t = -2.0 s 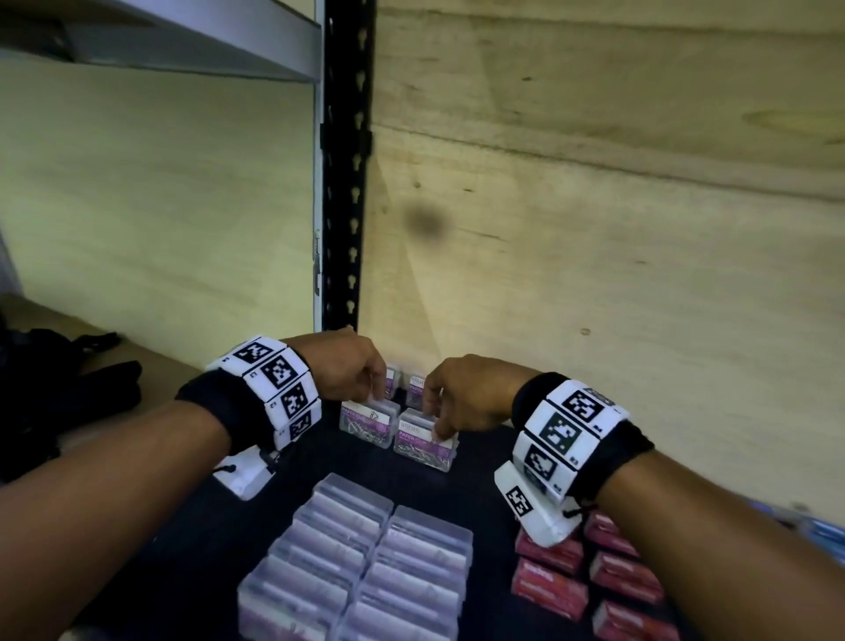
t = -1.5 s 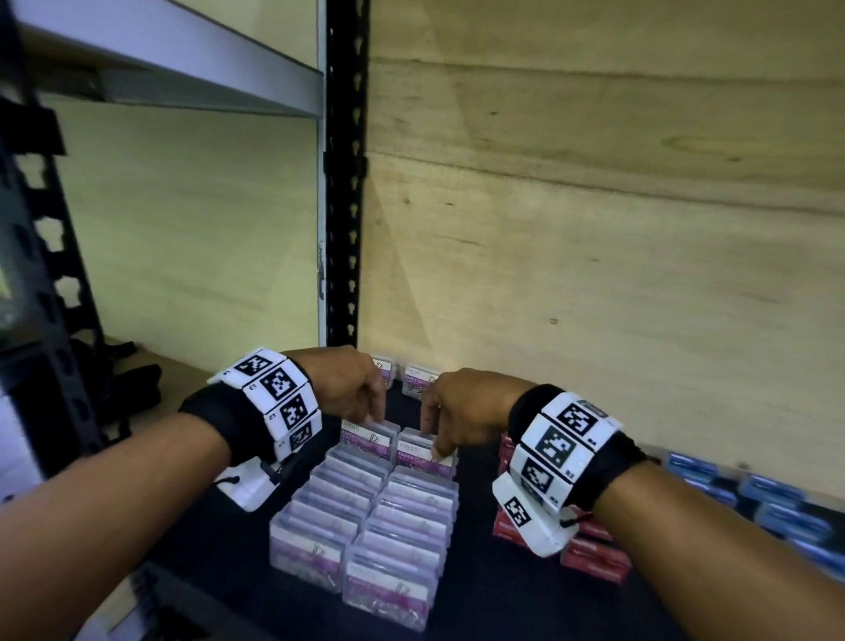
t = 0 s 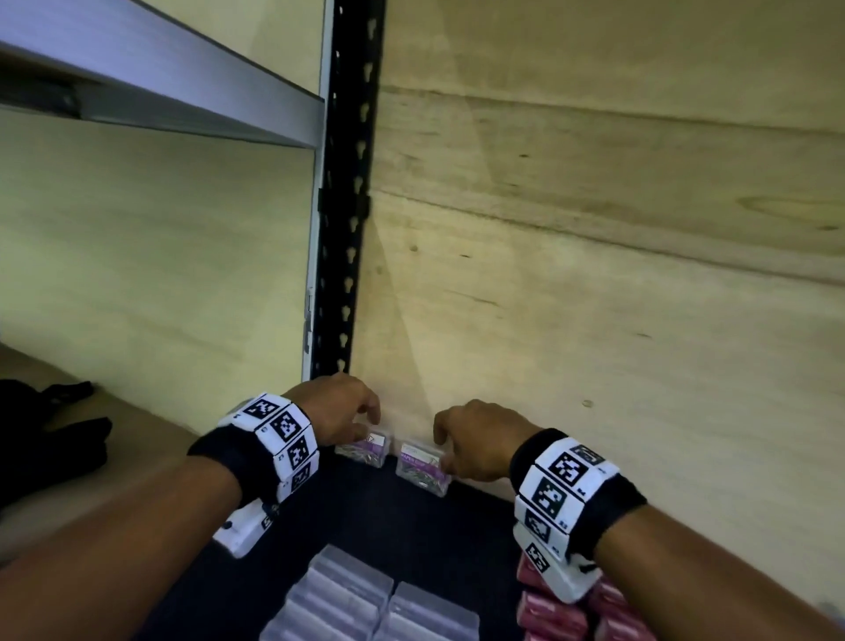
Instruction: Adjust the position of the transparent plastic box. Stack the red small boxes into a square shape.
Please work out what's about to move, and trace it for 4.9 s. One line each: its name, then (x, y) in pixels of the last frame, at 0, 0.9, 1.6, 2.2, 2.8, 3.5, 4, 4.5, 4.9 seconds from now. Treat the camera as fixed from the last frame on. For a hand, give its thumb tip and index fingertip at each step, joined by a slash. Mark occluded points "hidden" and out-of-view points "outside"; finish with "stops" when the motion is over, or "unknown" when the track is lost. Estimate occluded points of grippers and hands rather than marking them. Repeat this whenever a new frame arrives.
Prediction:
clear paper clip box: (364, 447) (374, 496) (367, 565) (360, 600) hidden hidden (372, 629) stops
clear paper clip box: (424, 468) (434, 514) (436, 584) (442, 609) hidden hidden (455, 639) stops
left hand: (369, 430)/(380, 420) (387, 480)/(393, 473) (382, 546)/(389, 538) (390, 574)/(392, 552) outside outside outside outside outside
right hand: (443, 464)/(443, 441) (449, 508)/(445, 491) (458, 587)/(453, 561) (483, 606)/(458, 583) outside outside outside outside outside

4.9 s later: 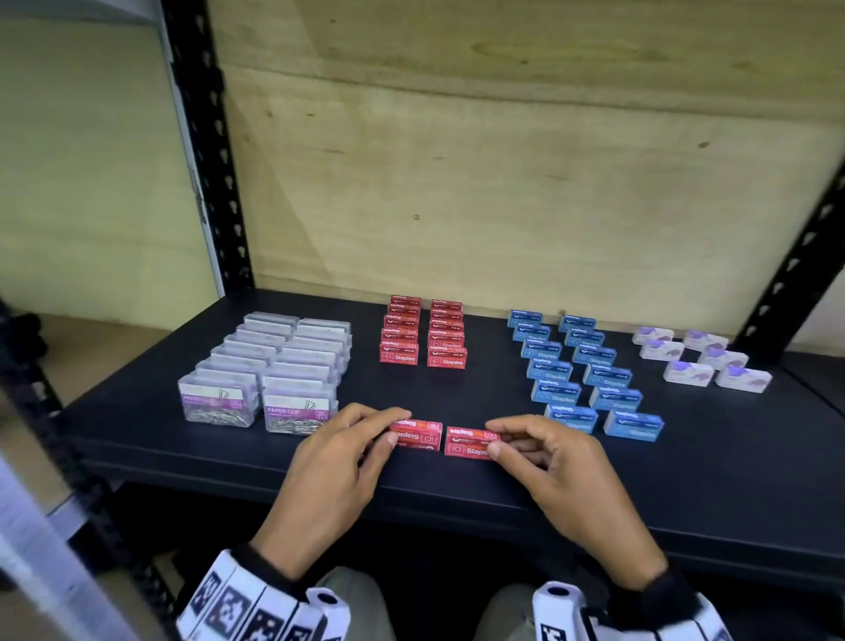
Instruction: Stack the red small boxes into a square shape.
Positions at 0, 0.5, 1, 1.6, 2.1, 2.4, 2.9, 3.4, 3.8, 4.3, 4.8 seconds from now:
red staples box: (416, 434) (417, 434) (416, 434) (416, 434) (416, 434) (416, 434) (416, 434) (417, 437) (408, 411) (411, 419) (405, 428)
red staples box: (470, 443) (467, 441) (468, 442) (468, 442) (469, 443) (469, 443) (469, 443) (467, 443) (464, 441) (462, 441) (451, 437)
left hand: (395, 436)/(411, 412) (395, 427)/(400, 391) (336, 420)/(340, 394) (341, 417)/(340, 396) (437, 361)/(433, 341) (393, 325)/(395, 314) (404, 347)/(402, 341) (421, 440)/(441, 413) (406, 411)/(449, 393) (404, 422)/(406, 408) (397, 435)/(398, 417)
right hand: (489, 452)/(483, 433) (488, 450)/(485, 425) (489, 449)/(486, 433) (488, 449)/(486, 432) (490, 374)/(483, 348) (457, 337)/(458, 328) (457, 352)/(460, 347) (475, 444)/(476, 422) (475, 454)/(479, 436) (472, 455)/(478, 437) (461, 447)/(466, 432)

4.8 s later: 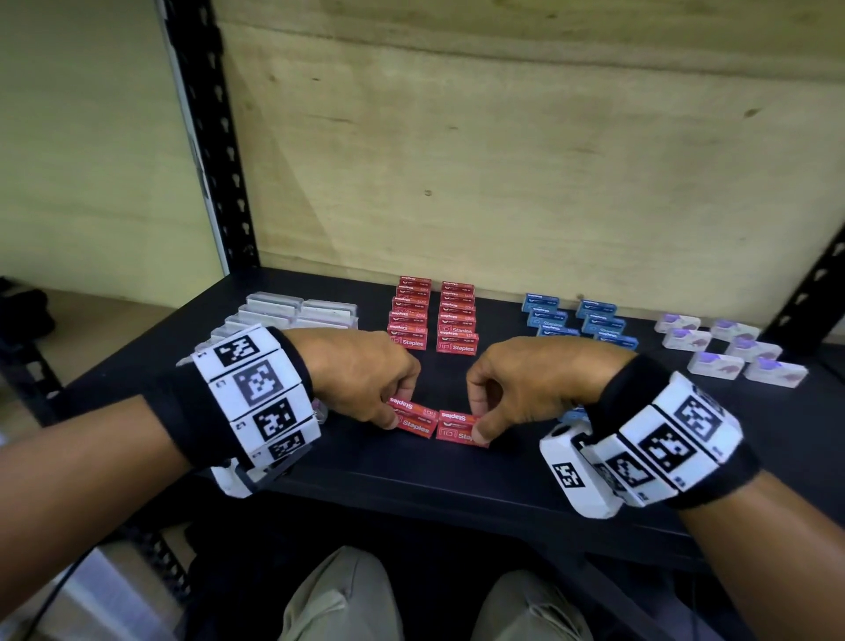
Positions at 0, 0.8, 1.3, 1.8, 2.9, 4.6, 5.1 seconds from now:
red staples box: (409, 339) (409, 339) (409, 355) (409, 370) (408, 406) stops
red staples box: (457, 344) (457, 344) (455, 344) (463, 380) (471, 413) (464, 412) (464, 412)
left hand: (403, 425)/(405, 407) (410, 348)/(418, 322) unknown
right hand: (470, 441)/(476, 424) (472, 348)/(468, 328) (478, 336)/(473, 333) (489, 370)/(483, 374) (475, 454)/(476, 421) (466, 321)/(468, 310) (472, 322)/(468, 316)

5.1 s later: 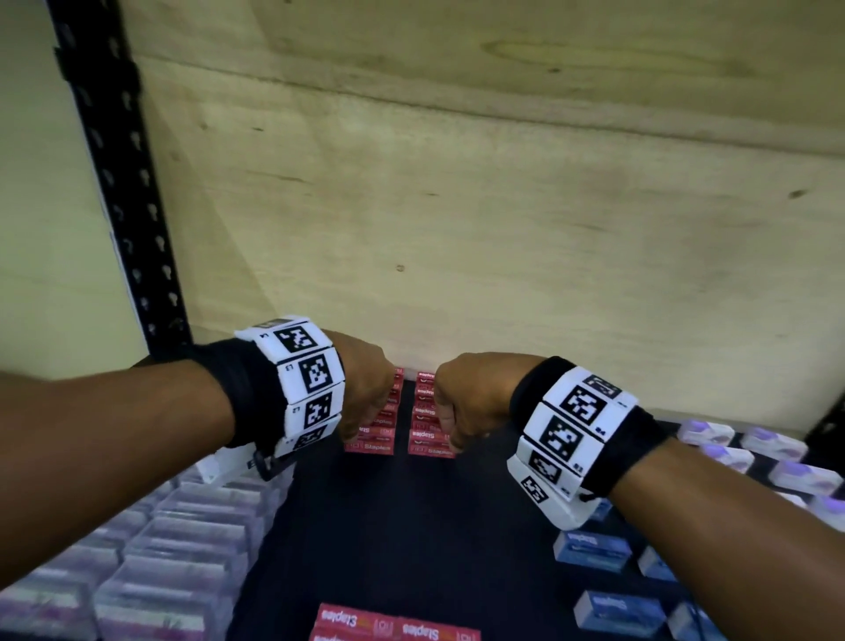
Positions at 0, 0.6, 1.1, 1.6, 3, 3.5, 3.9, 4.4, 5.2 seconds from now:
red staples box: (371, 443) (349, 548) (347, 599) (363, 602) stops
red staples box: (430, 445) (440, 560) (453, 615) (448, 615) (441, 612) stops
red staples box: (375, 421) (375, 421) (375, 421) (375, 421) (375, 421) (375, 417) (360, 456) (347, 566) (350, 583)
red staples box: (433, 425) (433, 425) (433, 425) (433, 425) (433, 425) (433, 423) (432, 444) (461, 584) (468, 610)
left hand: (372, 408)/(369, 400) (332, 541)/(344, 527) (310, 619)/(337, 586) (326, 621)/(381, 597) (367, 397)/(373, 385) (365, 395)/(365, 397) (346, 440)/(350, 434) (337, 560)/(344, 542) (319, 581)/(366, 576)
right hand: (453, 445)/(449, 431) (466, 562)/(464, 546) outside/(476, 613) outside/(449, 610) (454, 420)/(461, 397) (453, 428)/(457, 405) (451, 456)/(466, 439) (486, 590)/(490, 567) (514, 624)/(466, 594)

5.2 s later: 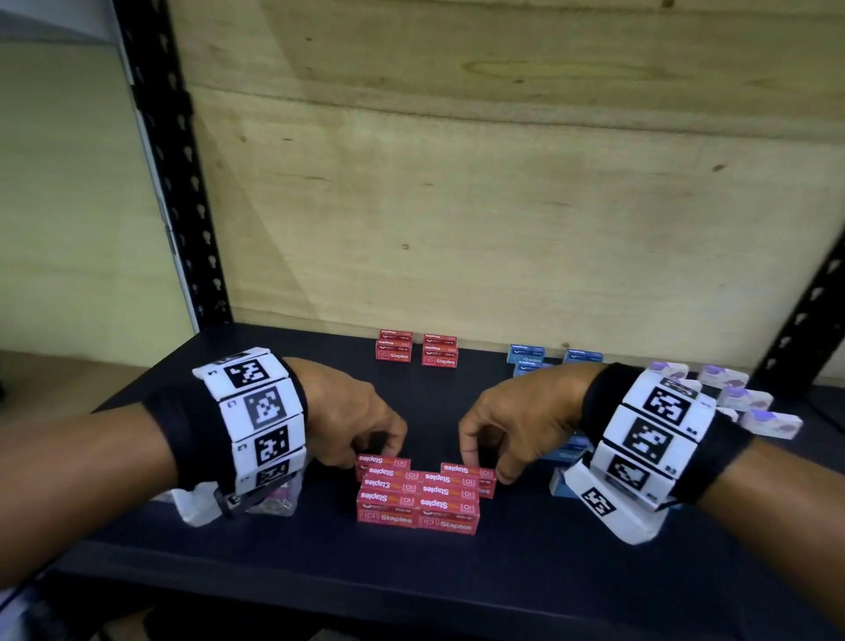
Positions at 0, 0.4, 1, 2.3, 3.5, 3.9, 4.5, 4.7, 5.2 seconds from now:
red staples box: (469, 477) (454, 469) stops
red staples box: (393, 352) (393, 352) (393, 352) (394, 352) (379, 450) (379, 454) (395, 452) stops
red staples box: (440, 357) (440, 357) (440, 357) (438, 355) (462, 458) (466, 464) (451, 458) stops
left hand: (360, 463)/(394, 461) (374, 466)/(405, 461) (376, 468)/(408, 462) (381, 351)/(380, 344) (355, 455)/(369, 443) (355, 449)/(385, 447) (379, 454)/(401, 455) (377, 457)/(401, 458) (384, 459)/(407, 456)
right hand: (501, 483)/(467, 471) (482, 482)/(456, 472) (476, 480)/(452, 471) (457, 360)/(459, 353) (484, 474)/(482, 456) (499, 474)/(467, 462) (474, 471)/(451, 463) (472, 471)/(449, 464) (477, 456)/(448, 466)

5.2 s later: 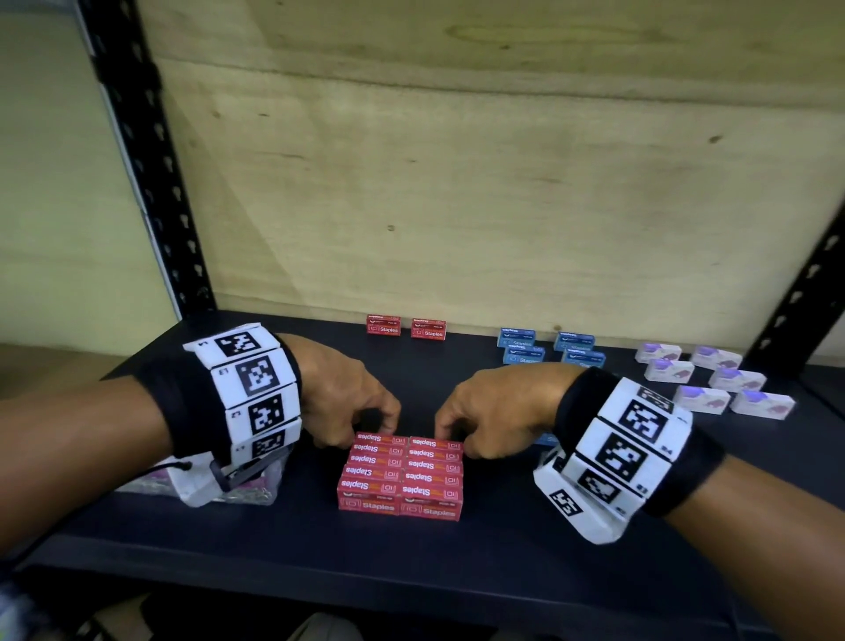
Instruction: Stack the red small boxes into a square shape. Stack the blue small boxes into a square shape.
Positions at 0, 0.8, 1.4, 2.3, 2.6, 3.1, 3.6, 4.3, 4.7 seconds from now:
red staples box: (383, 325) (383, 325) (384, 323) (376, 418) (371, 429) (379, 429) (383, 429) hidden hidden
red staples box: (428, 329) (428, 329) (427, 331) (443, 422) (448, 435) (443, 435) (437, 436) hidden hidden
left hand: (366, 446)/(391, 443) (369, 326)/(387, 320) (368, 321)/(373, 317) (364, 404)/(368, 401) (356, 430)/(362, 421) (356, 432)/(390, 423) (362, 434)/(394, 428) (543, 429)/(534, 412) (580, 472)/(565, 441)
right hand: (462, 442)/(432, 452) (447, 347)/(444, 338) (440, 332)/(445, 328) (460, 428)/(464, 419) (466, 451)/(466, 438) (474, 450)/(447, 435) (468, 453)/(442, 437) (648, 446)/(629, 425) (657, 490)/(642, 462)

